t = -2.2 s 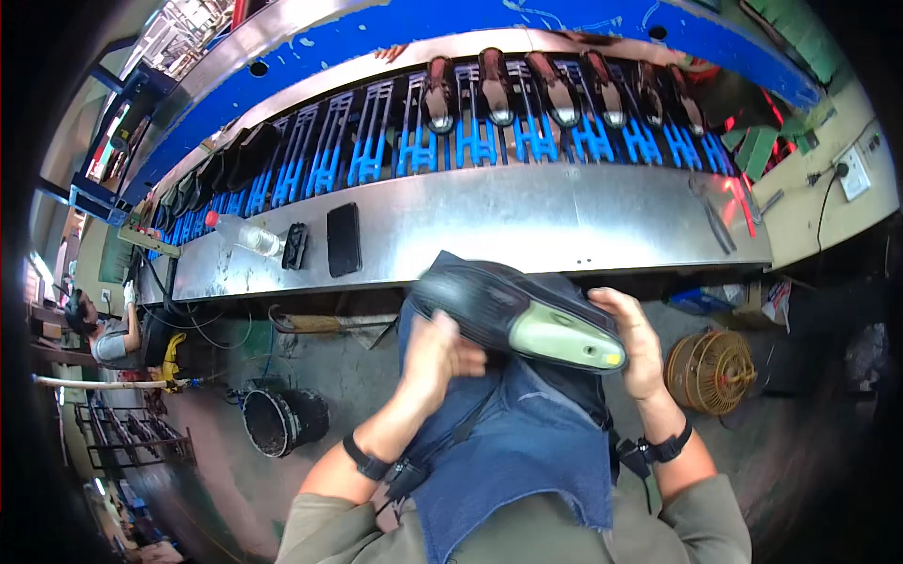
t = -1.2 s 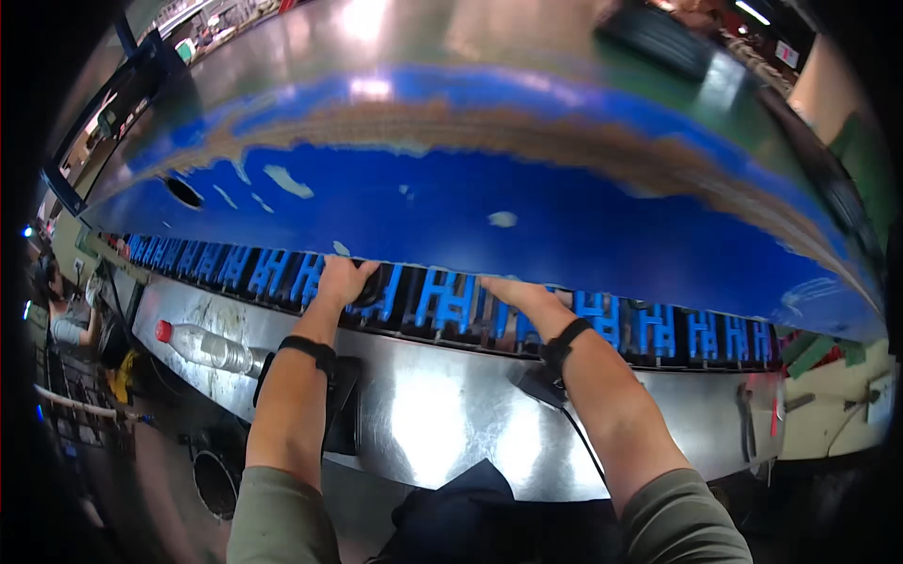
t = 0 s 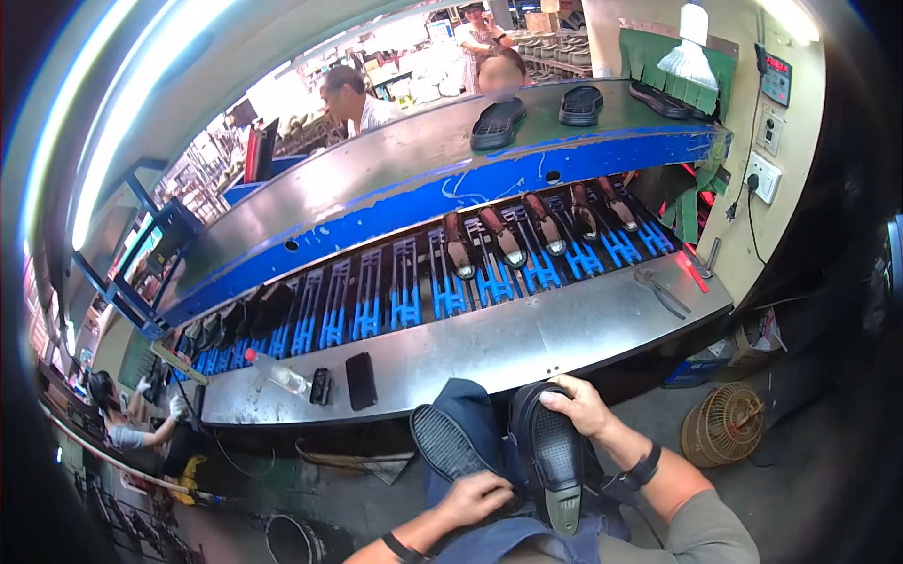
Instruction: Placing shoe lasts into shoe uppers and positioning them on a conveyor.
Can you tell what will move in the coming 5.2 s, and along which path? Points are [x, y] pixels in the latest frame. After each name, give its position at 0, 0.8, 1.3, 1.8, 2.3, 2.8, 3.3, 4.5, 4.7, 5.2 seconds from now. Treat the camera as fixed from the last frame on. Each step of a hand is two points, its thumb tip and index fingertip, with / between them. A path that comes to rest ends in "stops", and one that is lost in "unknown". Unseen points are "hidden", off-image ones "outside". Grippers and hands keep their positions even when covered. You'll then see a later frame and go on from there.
black shoe upper on a green last: [550, 454] [532, 429] [516, 451] [472, 484] [480, 485] [487, 494] [502, 473] [434, 431] [406, 479] [416, 472]
black rubber sole: [451, 446] [441, 478] [439, 481] [438, 463] [450, 465] [459, 477] [476, 463] [442, 385] [410, 432] [442, 445]
left hand: [508, 493]/[506, 481] [373, 434]/[419, 426] [376, 446]/[427, 435] [408, 441]/[458, 436] [426, 458]/[473, 447] [444, 477]/[476, 452] [501, 493]/[467, 435] [447, 438]/[437, 396] [364, 452]/[417, 431] [401, 463]/[451, 431]
right hand: [544, 399]/[539, 389] [590, 402]/[536, 428] [576, 421]/[526, 447] [523, 483]/[493, 485] [523, 485]/[498, 487] [527, 489]/[504, 494] [541, 469]/[511, 487] [482, 462]/[488, 424] [460, 488]/[460, 457] [452, 460]/[432, 422]

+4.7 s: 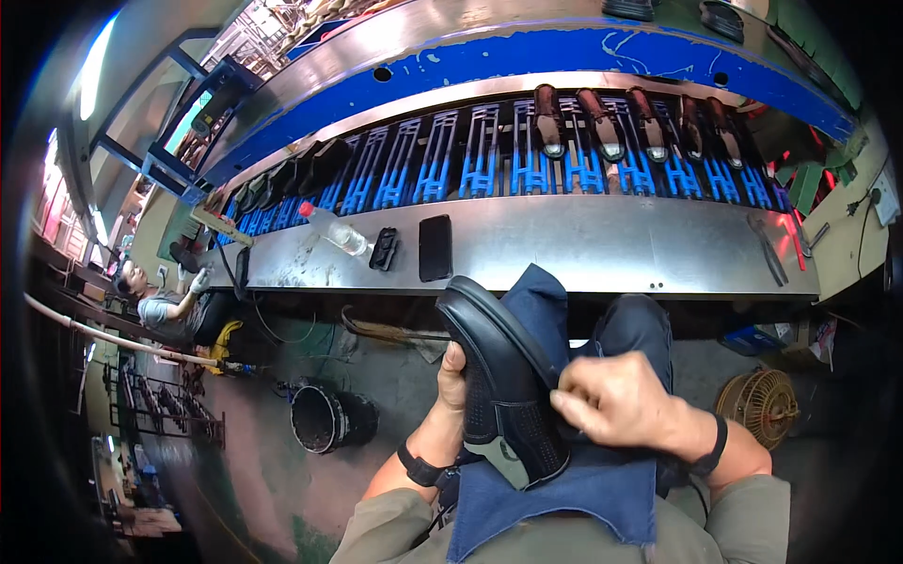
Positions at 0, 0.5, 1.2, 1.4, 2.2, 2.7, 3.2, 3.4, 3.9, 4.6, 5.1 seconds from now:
black shoe upper on a green last: [504, 395] [530, 399] [583, 401] [578, 364] [578, 333] [583, 320] [600, 360] [590, 364] [580, 322] [635, 322] [473, 170]
black rubber sole: [505, 324] [548, 347] [573, 452] [578, 372] [580, 347] [585, 281] [596, 325] [584, 358] [569, 248] [629, 355] [485, 186]
black shoe upper on a green last: [549, 121] [549, 121] [549, 121] [549, 121] [549, 121] [549, 121] [549, 121] [549, 121] [549, 121] [549, 121] [526, 145]
left hand: [441, 344]/[511, 323] [490, 366]/[549, 331] [525, 363]/[537, 361] [514, 330]/[528, 308] [565, 420]/[575, 402] [581, 316]/[578, 303] [578, 368]/[582, 341] [580, 361]/[600, 323] [568, 300]/[547, 238] [622, 380]/[623, 321] [466, 146]/[447, 142]
right hand: [554, 411]/[563, 369] [557, 374]/[547, 319] [568, 410]/[581, 327] [573, 314]/[570, 281] [595, 415]/[599, 395] [588, 317]/[600, 297] [602, 353]/[585, 318] [597, 375]/[580, 353] [573, 301]/[599, 229] [691, 307]/[666, 315] [526, 163]/[537, 141]

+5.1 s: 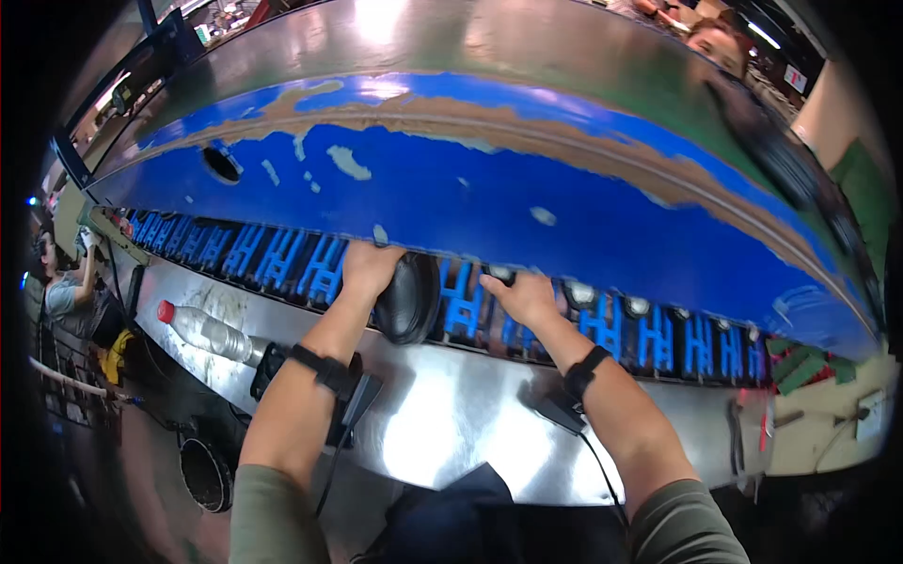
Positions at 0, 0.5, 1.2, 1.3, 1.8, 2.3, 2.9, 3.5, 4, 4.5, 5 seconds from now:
black shoe upper on a green last: [408, 296] [220, 225] stops
black rubber sole: [420, 313] [374, 293] hidden hidden hidden hidden hidden hidden hidden hidden hidden
black shoe upper on a green last: [499, 274] [568, 391] [624, 475] [645, 539] outside outside outside hidden outside outside outside
black rubber sole: [755, 127] [755, 127] [716, 486] outside [453, 546] outside outside outside outside outside outside
left hand: [407, 237]/[382, 219] [488, 375]/[491, 316] outside outside [467, 502]/[454, 470] outside outside unknown
right hand: [487, 280]/[510, 248] [628, 403]/[602, 375] [632, 494]/[664, 473] [655, 526]/[691, 503] outside outside outside outside outside outside outside

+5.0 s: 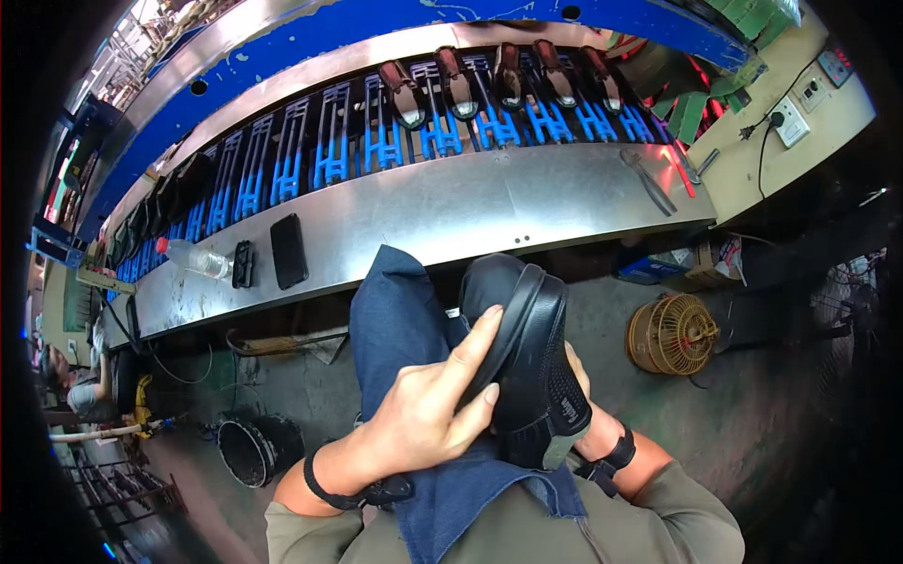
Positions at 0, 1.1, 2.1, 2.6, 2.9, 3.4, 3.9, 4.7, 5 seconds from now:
black shoe upper on a green last: [542, 374] [407, 398] [422, 331] [446, 333] [439, 319] [439, 273] [445, 290] [421, 328] [416, 360]
black rubber sole: [508, 331] [413, 332] [452, 303] [449, 342] [458, 399] [450, 324] [446, 283] [473, 379] [395, 298]
left hand: [490, 393]/[491, 309] [366, 364]/[389, 294] [390, 284]/[415, 286] [414, 252]/[432, 264] [450, 470]/[450, 467] [440, 327]/[432, 301] [432, 285]/[433, 272] [271, 274]/[295, 232] [389, 322]/[398, 299]
right hand: [560, 339]/[511, 333] [428, 359]/[403, 303] [470, 408]/[421, 400] [443, 249]/[438, 264] [498, 457]/[490, 449] [455, 321]/[462, 287] [450, 293]/[458, 257] [478, 209]/[460, 184] [429, 352]/[431, 298]

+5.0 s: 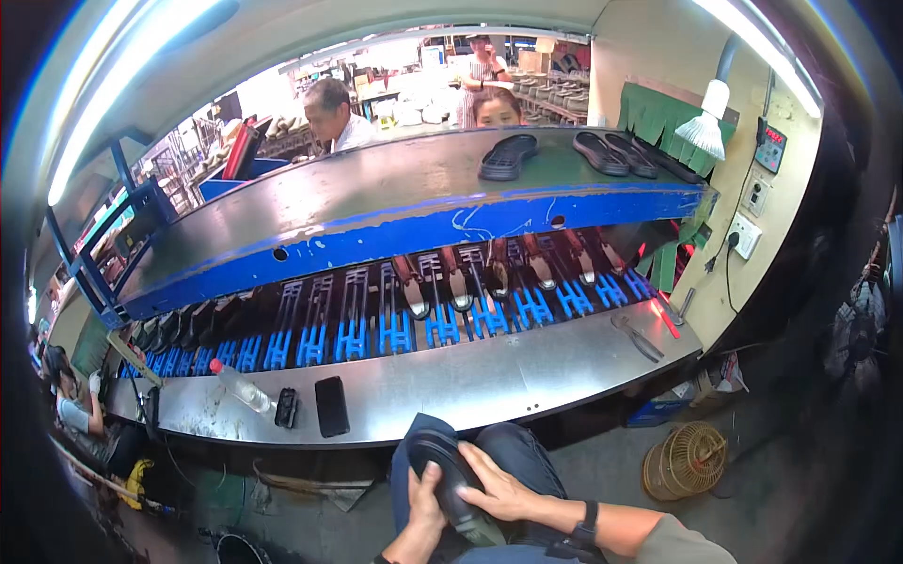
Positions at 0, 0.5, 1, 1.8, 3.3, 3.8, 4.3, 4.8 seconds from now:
black shoe upper on a green last: [454, 486] [517, 451] [364, 341] [243, 316] stops
black rubber sole: [437, 444] [532, 476] [376, 346] [394, 295] hidden hidden hidden hidden
black shoe upper on a green last: [411, 286] [411, 286] [411, 286] [517, 368] [538, 422] [512, 489] [477, 476] [498, 506]
black rubber sole: [508, 157] [508, 157] [508, 157] [508, 157] [414, 509] [408, 503] [438, 500] [463, 501]
left hand: [429, 464]/[434, 450] [522, 494]/[506, 451] [362, 311]/[345, 314] [405, 177]/[392, 164] [459, 530]/[454, 526] [346, 457]/[360, 437] [360, 450]/[417, 436] [438, 489]/[483, 467]
right hand: [462, 486]/[463, 448] [562, 418]/[541, 432] [432, 308]/[441, 305] [555, 397]/[564, 380] [533, 395]/[541, 362] [578, 467]/[532, 488] [543, 472]/[497, 490] [531, 506]/[486, 506]

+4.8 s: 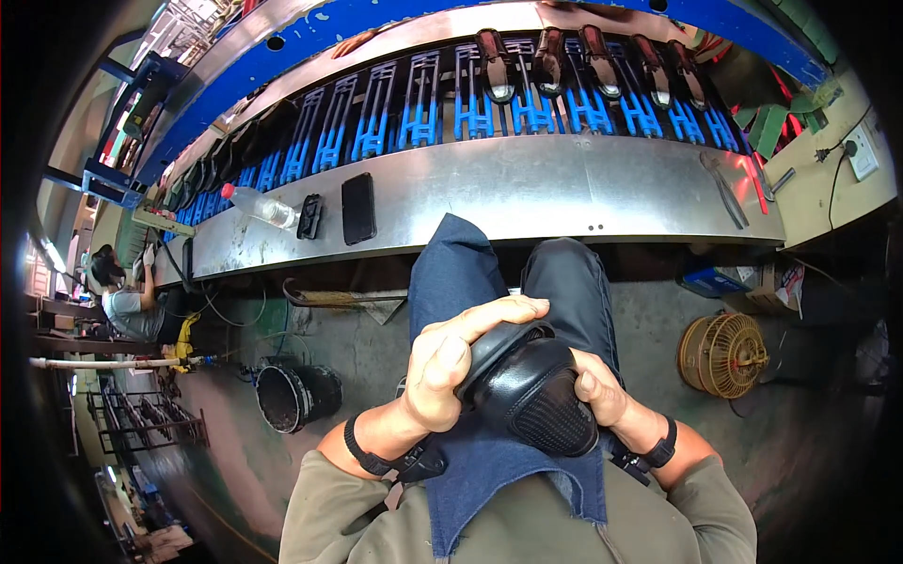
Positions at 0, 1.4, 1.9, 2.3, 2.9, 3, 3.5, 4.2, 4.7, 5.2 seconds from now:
black shoe upper on a green last: [540, 399] [559, 397] [601, 358] [596, 347] [437, 335] [449, 347] [492, 381] [490, 385] [508, 321] [536, 309]
black rubber sole: [497, 348] [527, 352] [569, 290] [570, 285] [447, 252] [459, 264] [494, 288] [486, 313] [548, 281] [538, 316]
left hand: [456, 345]/[532, 310] [550, 401]/[528, 309] [584, 375]/[578, 276] [562, 346]/[572, 265] [392, 301]/[438, 253] [410, 317]/[461, 252] [491, 326]/[453, 236] [467, 304]/[452, 250] [483, 240]/[521, 253] [503, 226]/[520, 237]
right hand: [581, 380]/[525, 355] [595, 374]/[535, 356] [628, 312]/[565, 299] [621, 305]/[556, 302] [524, 350]/[534, 314] [499, 321]/[517, 265] [511, 344]/[501, 271] [520, 384]/[497, 293] [549, 390]/[503, 379] [544, 215]/[532, 233]

